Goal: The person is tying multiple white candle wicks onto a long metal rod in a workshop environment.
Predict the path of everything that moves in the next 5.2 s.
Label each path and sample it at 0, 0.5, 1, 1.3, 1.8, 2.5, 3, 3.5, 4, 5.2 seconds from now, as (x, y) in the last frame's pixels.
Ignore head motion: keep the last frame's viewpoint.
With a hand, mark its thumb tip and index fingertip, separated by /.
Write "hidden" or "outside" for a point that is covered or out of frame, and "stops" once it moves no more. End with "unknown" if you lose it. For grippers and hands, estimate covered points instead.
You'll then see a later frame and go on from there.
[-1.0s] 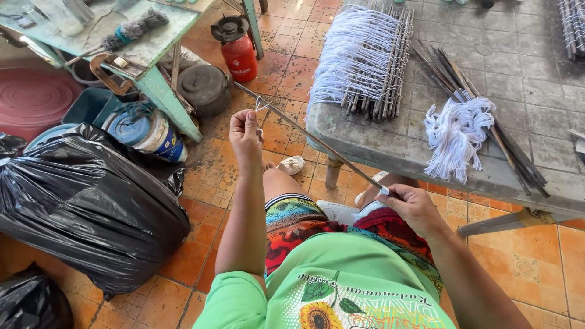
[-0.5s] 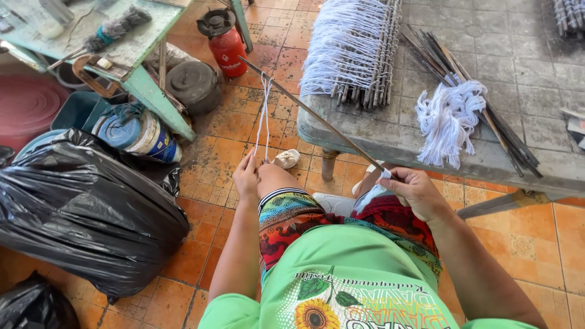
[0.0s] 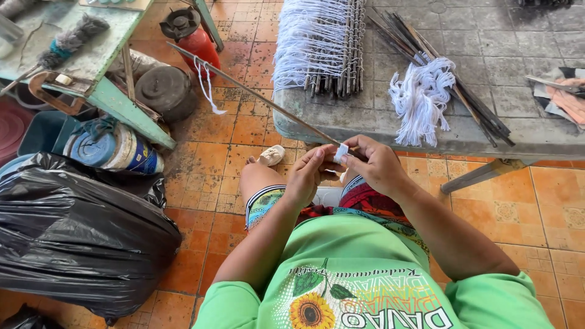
long thin metal rod: (261, 98) (252, 90) (261, 120) (263, 123) (271, 90) (261, 98) (265, 127) (284, 113) (249, 122) (263, 86)
small bunch of white wicks: (341, 155) (340, 155) (341, 172) (343, 174) (349, 164) (336, 170) (343, 182) (353, 177) (339, 177) (337, 159)
white wick strand: (206, 87) (210, 104) (199, 119) (202, 105) (226, 100) (214, 105) (206, 109) (227, 103) (207, 121) (215, 88)
white wick strand: hidden hidden (223, 112) (216, 109) (246, 112) (230, 111) (224, 113) (249, 122) (231, 132) (239, 104)
white wick strand: hidden hidden hidden hidden hidden (336, 154) (240, 140) (244, 121) hidden hidden
left hand: (321, 151)/(333, 143) (328, 155)/(330, 152) (215, 115)/(221, 116) (207, 117)/(212, 116) (257, 165)/(257, 162) (327, 158)/(326, 155) (220, 122)/(224, 125) (233, 148)/(236, 141) (301, 159)/(313, 152) (331, 165)/(330, 162)
right hand: (342, 159)/(338, 148) (341, 152)/(341, 155) (340, 170)/(341, 173) (342, 171)/(342, 174) (353, 160)/(352, 161) (344, 164)/(344, 166) (346, 180)/(346, 181) (359, 175)/(359, 174) (337, 165)/(336, 168) (332, 157)/(333, 156)

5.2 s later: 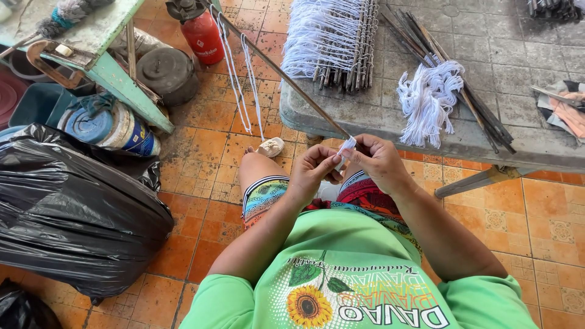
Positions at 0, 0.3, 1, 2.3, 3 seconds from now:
long thin metal rod: (279, 71) (266, 73) (259, 110) (275, 81) (268, 105)
small bunch of white wicks: (346, 152) (346, 153) (341, 171) (344, 159) (343, 174)
white wick strand: (231, 69) (223, 64) (207, 103) (231, 65) (218, 89)
white wick strand: (253, 87) (249, 84) (231, 107) (248, 79) (243, 97)
white wick strand: hidden hidden (269, 150) (256, 90) hidden
left hand: (339, 157)/(337, 155) (338, 157)/(337, 156) (269, 121)/(269, 124) (346, 163)/(344, 146) (254, 111)/(255, 117)
right hand: (342, 148)/(342, 148) (342, 152)/(343, 154) (337, 170)/(338, 172) (341, 150)/(339, 153) (348, 170)/(343, 175)

